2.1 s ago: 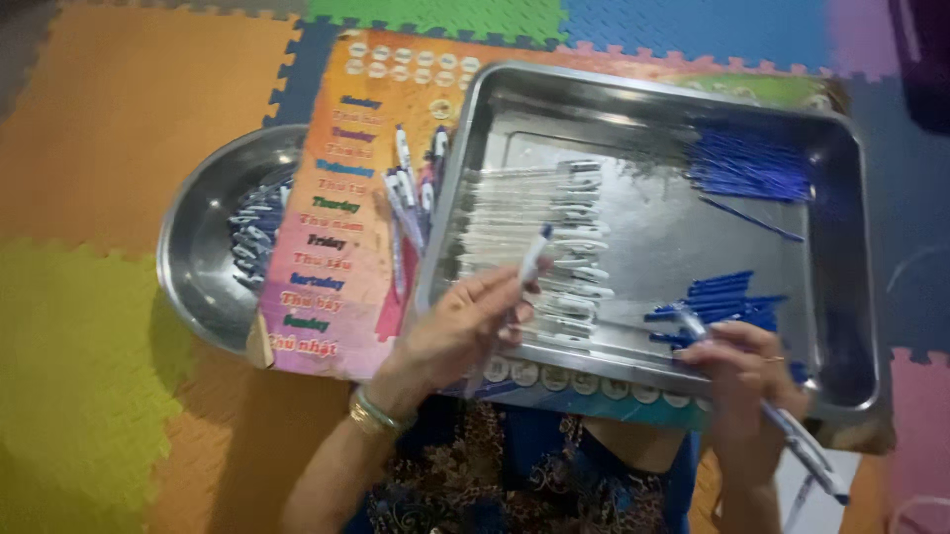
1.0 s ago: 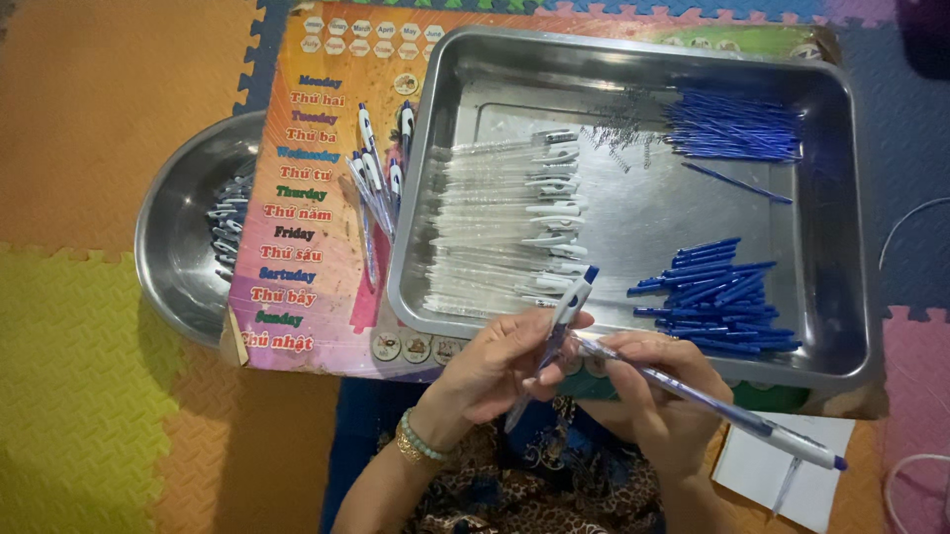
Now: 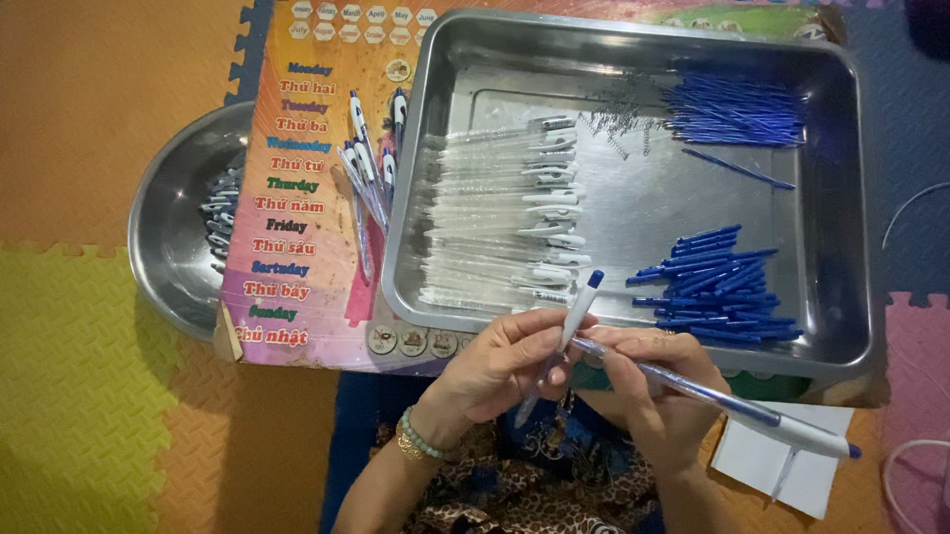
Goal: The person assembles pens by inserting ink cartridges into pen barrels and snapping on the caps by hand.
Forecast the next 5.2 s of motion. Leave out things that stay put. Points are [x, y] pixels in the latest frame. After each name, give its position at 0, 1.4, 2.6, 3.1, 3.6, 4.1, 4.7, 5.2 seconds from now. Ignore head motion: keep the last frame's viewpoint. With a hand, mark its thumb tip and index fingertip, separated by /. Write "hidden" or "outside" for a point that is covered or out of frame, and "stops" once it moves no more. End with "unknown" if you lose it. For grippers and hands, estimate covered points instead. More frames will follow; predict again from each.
blue and white click pen: [717, 398] [717, 375] [715, 413] [819, 436] [871, 329] [798, 259] [747, 261] [821, 263]
clear pen barrel with white clip: [558, 349] [577, 371] [583, 369] [593, 386] [607, 403] [602, 381] [662, 286] [575, 190]
left hand: [559, 338]/[593, 324] [589, 391]/[597, 343] [591, 389]/[592, 341] [597, 400]/[617, 359] [612, 410]/[638, 379] [604, 387]/[624, 368] [674, 294]/[646, 274] [598, 201]/[565, 217]
right hand: [611, 351]/[622, 347] [641, 357]/[652, 360] [637, 380]/[651, 376] [709, 380]/[688, 373] [750, 320]/[741, 352] [784, 278]/[787, 293] [699, 288]/[667, 295] [759, 286]/[731, 284]

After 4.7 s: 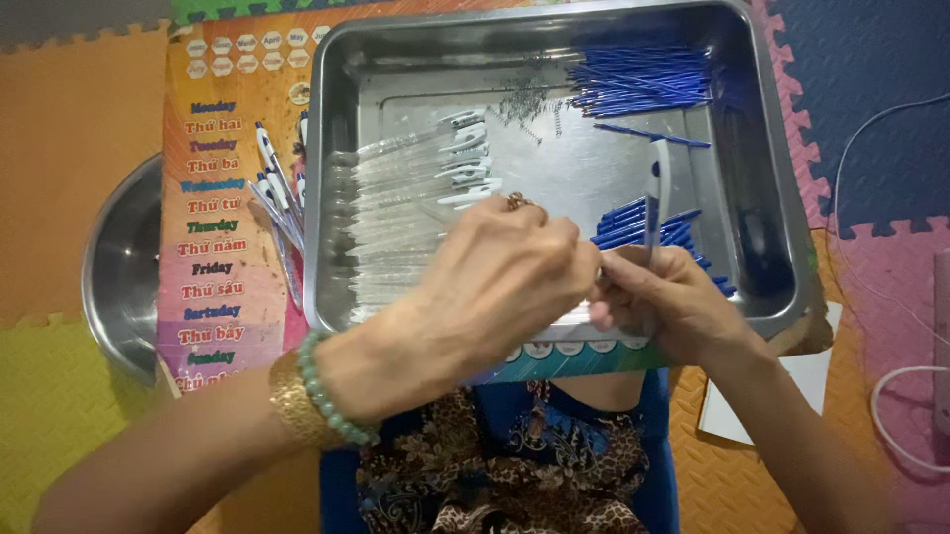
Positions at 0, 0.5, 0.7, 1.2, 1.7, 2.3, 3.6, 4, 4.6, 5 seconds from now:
blue and white click pen: [653, 230] [732, 219] [736, 188] [705, 72] [632, 107] [721, 185] [793, 278] [710, 343] [674, 353] [677, 355]
clear pen barrel with white clip: [549, 274] [432, 195] [450, 178] [404, 127] [420, 130] stops
clear pen barrel with white clip: hidden hidden hidden hidden hidden hidden [210, 126] [475, 317] [518, 343] [524, 344]
thin blue ink refill: hidden [635, 244] [654, 208] [660, 97] hidden hidden hidden hidden hidden hidden
left hand: [580, 277]/[550, 261] [489, 196]/[458, 218] [496, 173]/[469, 198] [443, 138]/[440, 119] [433, 139]/[450, 134] [358, 120]/[402, 77] [212, 110]/[210, 98] [478, 333]/[499, 277] [524, 354]/[548, 305] [530, 357]/[553, 318]
right hand: [613, 265]/[586, 276] [678, 251]/[654, 253] [692, 218]/[676, 217] [681, 103]/[669, 100] [635, 128]/[635, 109] [676, 180]/[668, 165] [809, 259]/[768, 245] [600, 333]/[611, 328] [567, 336]/[572, 325] [569, 336]/[581, 327]

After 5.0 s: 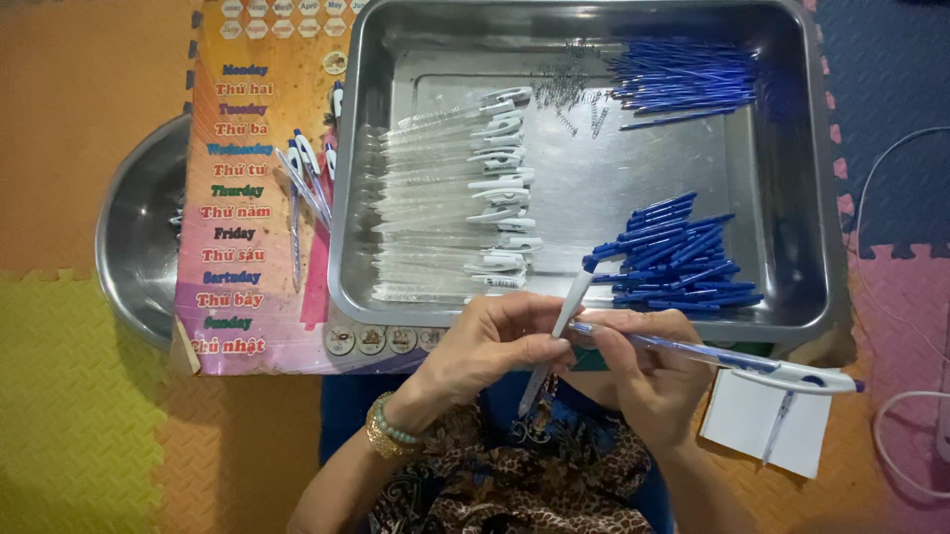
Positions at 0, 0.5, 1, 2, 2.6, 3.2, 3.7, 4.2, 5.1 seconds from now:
blue and white click pen: [715, 356] [689, 442] [769, 300] [767, 237] [808, 203] [792, 175] [738, 106] [729, 94] [754, 85]
clear pen barrel with white clip: [557, 334] [570, 350] [584, 339] [586, 298] [662, 242] [606, 180] [530, 99] [503, 47] [539, 86]
left hand: [563, 347]/[586, 310] [582, 349]/[599, 315] [596, 342]/[629, 300] [590, 311]/[638, 272] [650, 248]/[673, 233] [628, 174]/[661, 190] [545, 115]/[579, 96] [521, 54]/[510, 80] [557, 110]/[554, 86]
right hand: [602, 329]/[615, 321] [591, 373]/[609, 357] [670, 296]/[651, 294] [747, 251]/[771, 291] [747, 236]/[694, 242] [712, 226]/[687, 244] [683, 137]/[666, 145] [701, 117]/[689, 128] [748, 111]/[745, 107]

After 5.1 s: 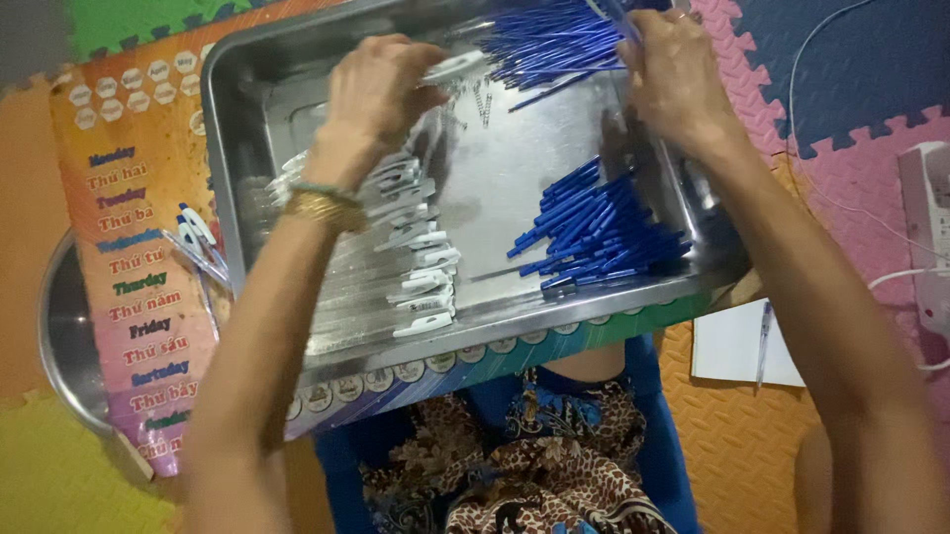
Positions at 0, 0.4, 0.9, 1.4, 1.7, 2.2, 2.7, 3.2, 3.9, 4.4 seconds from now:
blue and white click pen: [626, 22] [547, 87] [640, 152] [686, 177] [700, 178] [754, 266] [610, 348] [540, 371] [622, 338] [667, 324]
clear pen barrel with white clip: [416, 82] [327, 148] hidden hidden hidden hidden hidden hidden hidden hidden
clear pen barrel with white clip: hidden hidden hidden [204, 285] [212, 298] [228, 311] [409, 351] [457, 429] [459, 387] [488, 367]
left hand: [442, 101]/[431, 77] [362, 154]/[355, 108] [331, 120]/[320, 77] [215, 256]/[153, 226] [210, 269]/[145, 221] [225, 325]/[246, 286] [385, 358]/[371, 345] [474, 439]/[496, 429] [461, 389]/[488, 365] [498, 371]/[524, 344]
right hand: [629, 51]/[625, 47] [556, 94]/[562, 106] [634, 174]/[632, 155] [651, 185]/[642, 171] [658, 182]/[642, 175] [723, 240]/[680, 251] [499, 351]/[474, 341] [482, 383]/[498, 382] [508, 352]/[507, 317] [543, 341]/[542, 329]

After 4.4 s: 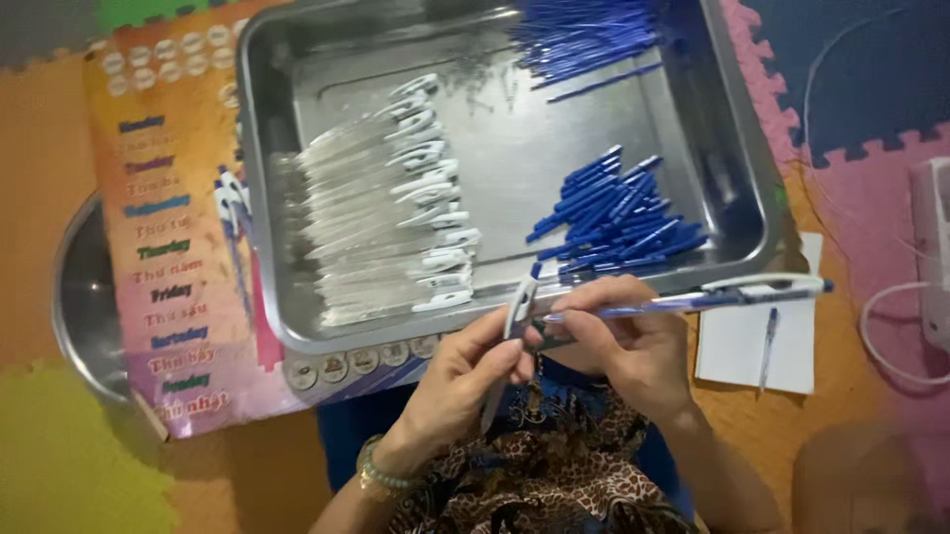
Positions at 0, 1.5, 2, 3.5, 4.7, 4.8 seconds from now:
blue and white click pen: [690, 303] [626, 451] [692, 291] [719, 153] [645, 48] [648, 29]
clear pen barrel with white clip: [508, 344] [523, 347] [524, 329] [507, 272] [423, 134] [404, 120]
left hand: [520, 345]/[545, 322] [531, 348]/[538, 299] [535, 324]/[562, 265] [553, 260]/[580, 233] [483, 136]/[504, 107] [464, 123]/[484, 98]
right hand: [567, 316]/[567, 305] [529, 363]/[537, 351] [599, 258]/[565, 240] [646, 170]/[634, 186] [594, 71]/[586, 73] [602, 51]/[596, 55]

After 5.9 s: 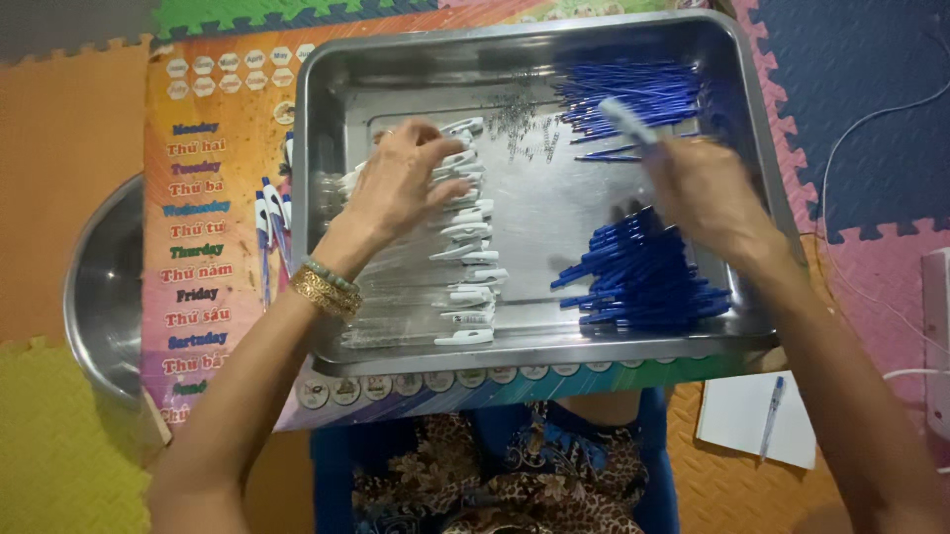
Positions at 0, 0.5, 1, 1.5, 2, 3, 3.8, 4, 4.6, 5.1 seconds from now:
blue and white click pen: [650, 141] [603, 123] [469, 110] [528, 146] [763, 282] [656, 343] [641, 446] [617, 441] [679, 307] [784, 246]
clear pen barrel with white clip: [264, 252] [264, 252] [264, 252] [266, 270] [231, 268] [510, 353] [519, 352] [523, 349] [526, 346] [510, 345]
blue pen plunger: hidden hidden hidden hidden hidden hidden hidden hidden [606, 294] [652, 265]
left hand: [465, 190]/[460, 153] [456, 155]/[452, 135] [485, 160]/[480, 142] [283, 219]/[266, 227] [232, 267]/[234, 240] [515, 359]/[533, 306] [533, 354]/[539, 296] [535, 352]/[546, 298] [543, 352]/[570, 298] [528, 351]/[562, 302]
right hand: [654, 153]/[660, 163] [605, 152]/[607, 140] [488, 112]/[468, 97] [531, 160]/[521, 133] [722, 266]/[672, 260] [546, 336]/[554, 323] [534, 351]/[549, 357] [536, 352]/[545, 358] [613, 268]/[602, 289] [705, 229]/[681, 247]

